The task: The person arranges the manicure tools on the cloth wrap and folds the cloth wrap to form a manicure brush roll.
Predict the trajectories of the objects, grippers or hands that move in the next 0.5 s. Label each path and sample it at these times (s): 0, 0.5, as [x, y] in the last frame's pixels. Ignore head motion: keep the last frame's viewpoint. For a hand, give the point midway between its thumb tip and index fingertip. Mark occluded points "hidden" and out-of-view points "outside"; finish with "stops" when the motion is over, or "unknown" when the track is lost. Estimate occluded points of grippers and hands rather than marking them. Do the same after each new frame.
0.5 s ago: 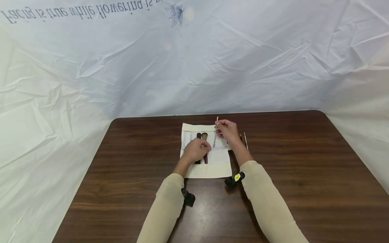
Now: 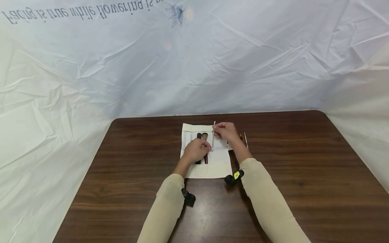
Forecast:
thin metal cuticle pusher: [213, 136] [213, 147]
right hand: [215, 127] [214, 141]

